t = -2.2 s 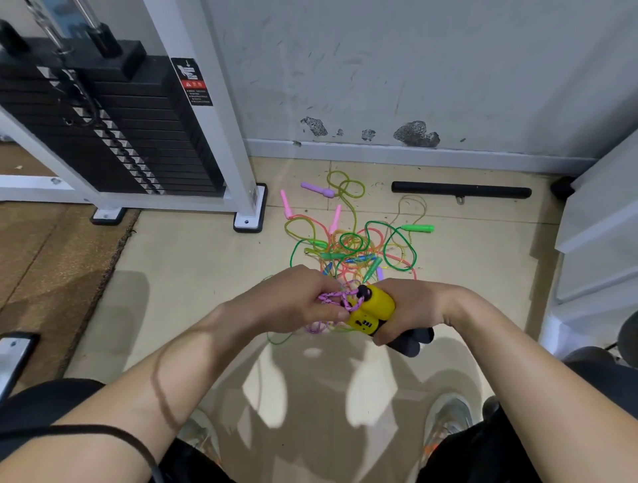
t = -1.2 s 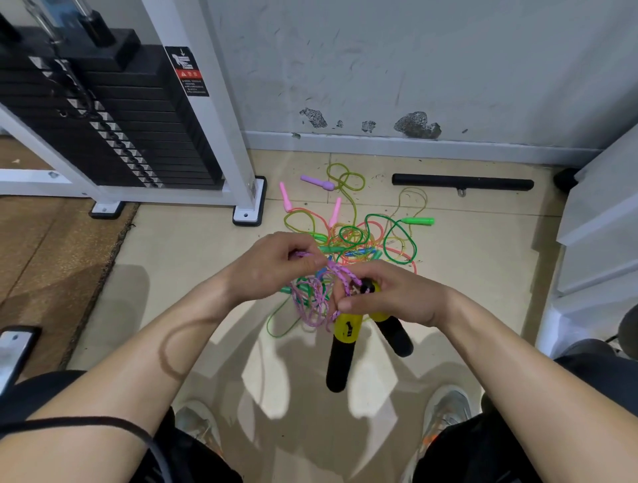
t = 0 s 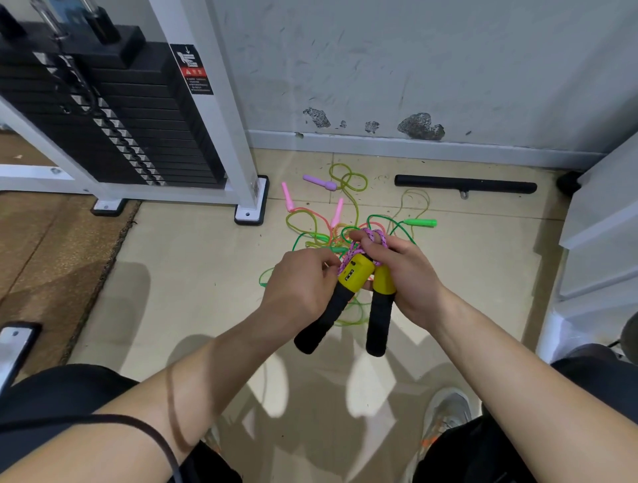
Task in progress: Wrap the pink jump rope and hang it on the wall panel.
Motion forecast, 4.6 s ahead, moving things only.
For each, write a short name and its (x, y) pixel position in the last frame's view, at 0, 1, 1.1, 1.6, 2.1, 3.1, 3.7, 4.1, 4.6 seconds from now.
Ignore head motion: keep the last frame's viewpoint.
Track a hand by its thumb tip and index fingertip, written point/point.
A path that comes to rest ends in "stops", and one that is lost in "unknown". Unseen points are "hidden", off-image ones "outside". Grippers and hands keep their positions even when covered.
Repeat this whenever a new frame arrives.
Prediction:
pink jump rope with yellow and black handles: (359, 279) (375, 262) (376, 261) (379, 254) (378, 250) (386, 280) (369, 275) (370, 273) (364, 278)
left hand: (333, 263)/(342, 266) (369, 268)/(373, 271) (376, 271)/(380, 273) (382, 287)/(398, 297) (390, 281)/(411, 312) (360, 291)/(355, 288) (349, 271)/(353, 279) (352, 268)/(352, 271) (373, 277)/(349, 247)
right hand: (363, 241)/(349, 237) (387, 225)/(382, 218) (387, 223)/(383, 217) (401, 209)/(395, 203) (404, 200)/(399, 200) (378, 227)/(371, 227) (364, 229)/(356, 232) (378, 223)/(372, 223) (373, 224)/(364, 223)

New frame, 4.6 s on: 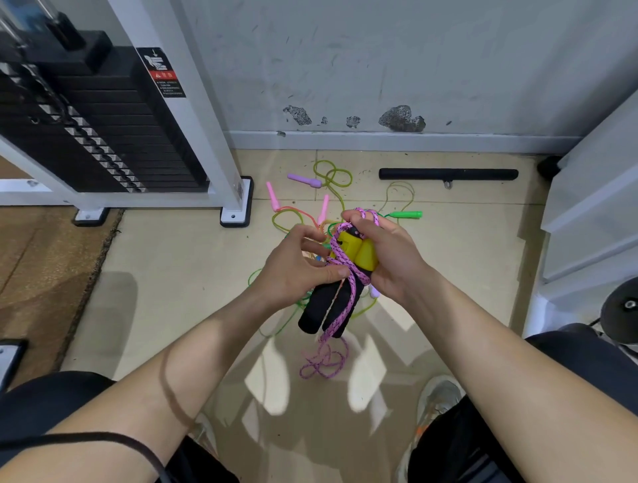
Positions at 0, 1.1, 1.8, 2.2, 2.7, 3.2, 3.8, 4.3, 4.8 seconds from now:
pink jump rope with yellow and black handles: (344, 274) (317, 255) (305, 245) (315, 245) (321, 247) (327, 250) (331, 295) (332, 330) (331, 324)
left hand: (352, 272)/(328, 244) (333, 245)/(330, 239) (309, 225)/(311, 227) (317, 224)/(332, 231) (321, 228)/(345, 249) (320, 256)/(332, 239) (271, 212)/(330, 259) (339, 328)/(342, 302) (334, 319)/(336, 295)
right hand: (350, 219)/(341, 219) (351, 226)/(347, 229) (339, 241)/(335, 256) (343, 238)/(332, 255) (309, 274)/(316, 277) (329, 275)/(323, 277) (344, 316)/(342, 318) (340, 343)/(353, 346) (339, 304)/(348, 320)

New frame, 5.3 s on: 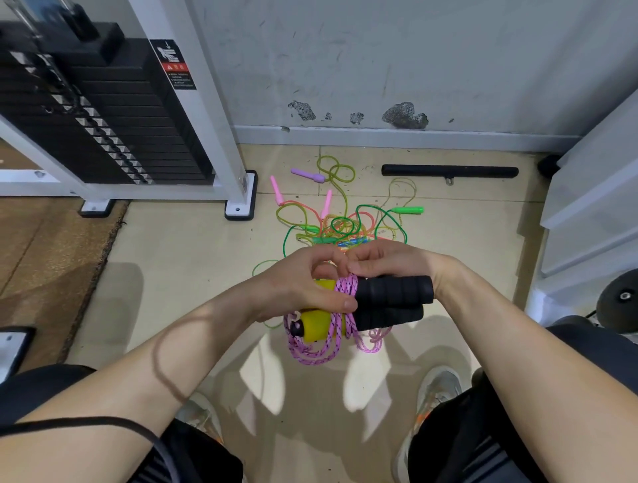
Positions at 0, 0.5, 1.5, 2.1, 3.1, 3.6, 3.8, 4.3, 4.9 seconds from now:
pink jump rope with yellow and black handles: (347, 302) (345, 268) (353, 299) (349, 279) (353, 289) (343, 259) (334, 235) (309, 220) (363, 287)
left hand: (353, 309)/(344, 281) (339, 269)/(343, 245) (351, 301)/(355, 271) (341, 268)/(343, 248) (345, 278)/(356, 258) (338, 249)/(347, 230) (324, 227)/(336, 209) (299, 212)/(296, 199) (349, 275)/(364, 253)
right hand: (335, 262)/(345, 282) (355, 270)/(357, 271) (350, 258)/(357, 256) (369, 245)/(364, 253) (358, 245)/(367, 247) (370, 237)/(355, 237) (363, 247)/(376, 247) (355, 238)/(360, 261) (374, 238)/(388, 237)

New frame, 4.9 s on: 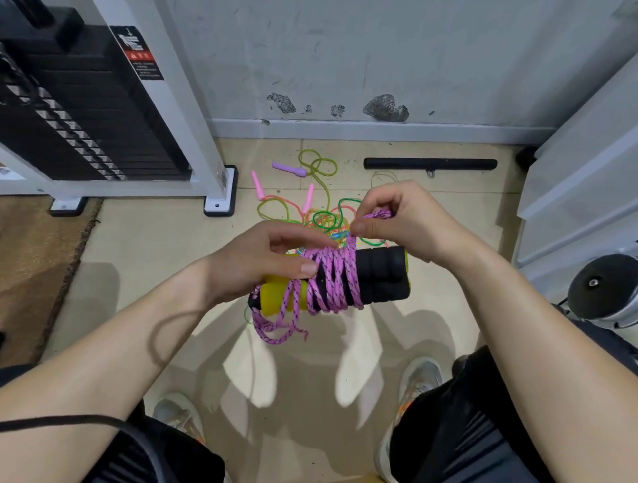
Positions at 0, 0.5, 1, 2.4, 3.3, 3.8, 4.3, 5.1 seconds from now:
pink jump rope with yellow and black handles: (331, 281) (303, 239) (305, 225) (294, 268) (312, 240) (315, 252) (307, 257) (304, 271)
left hand: (316, 269)/(333, 246) (292, 237)/(302, 214) (289, 217)/(292, 199) (310, 242)/(307, 223) (322, 263)/(300, 209) (294, 231)/(298, 241) (319, 277)/(312, 250) (274, 231)/(296, 247)
right hand: (343, 231)/(357, 230) (371, 204)/(370, 211) (364, 199)/(359, 218) (314, 260)/(309, 256) (332, 211)/(344, 224) (338, 223)/(339, 225) (333, 237)/(337, 230) (325, 259)/(328, 252)

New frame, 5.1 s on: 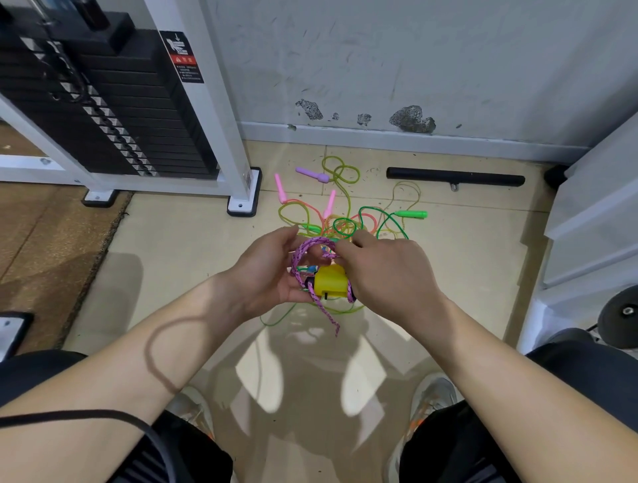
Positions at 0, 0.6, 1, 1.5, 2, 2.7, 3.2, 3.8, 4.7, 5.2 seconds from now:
pink jump rope with yellow and black handles: (330, 277) (326, 271) (331, 255) (339, 283) (335, 261) (343, 172) outside hidden hidden hidden
left hand: (303, 235)/(325, 252) (323, 243)/(320, 238) (312, 230)/(312, 224) (329, 242)/(334, 227) (325, 215)/(329, 212) (325, 97)/(324, 98) outside unknown
right hand: (351, 266)/(354, 259) (352, 264)/(357, 260) (323, 261)/(340, 233) (331, 247)/(334, 250) (339, 222)/(343, 225) (339, 102)/(343, 103) outside unknown

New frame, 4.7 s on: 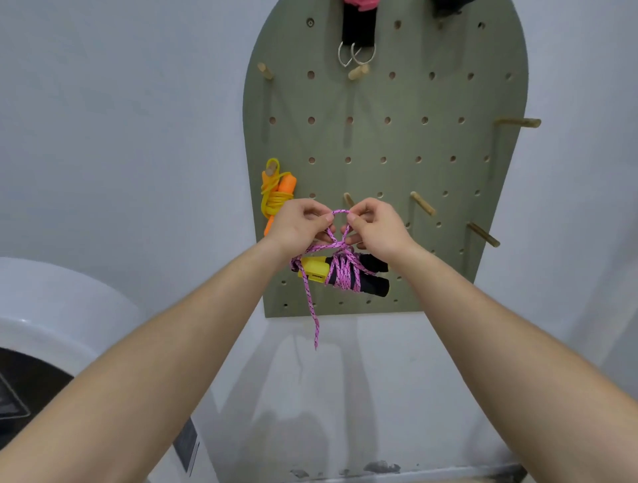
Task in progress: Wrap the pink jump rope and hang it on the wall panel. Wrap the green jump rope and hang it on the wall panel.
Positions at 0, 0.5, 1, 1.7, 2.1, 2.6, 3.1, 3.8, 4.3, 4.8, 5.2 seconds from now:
pink jump rope with yellow and black handles: (342, 270) (357, 255) (352, 243) (353, 241) (353, 241) hidden hidden hidden hidden hidden hidden
left hand: (328, 217)/(330, 220) (344, 210)/(347, 211) (343, 199)/(342, 200) (315, 268)/(321, 272) (334, 365)/(327, 359) outside outside outside outside outside outside
right hand: (351, 214)/(349, 217) (364, 210)/(362, 212) (353, 201)/(354, 204) (380, 274)/(377, 273) (394, 352)/(391, 339) outside outside outside outside outside outside

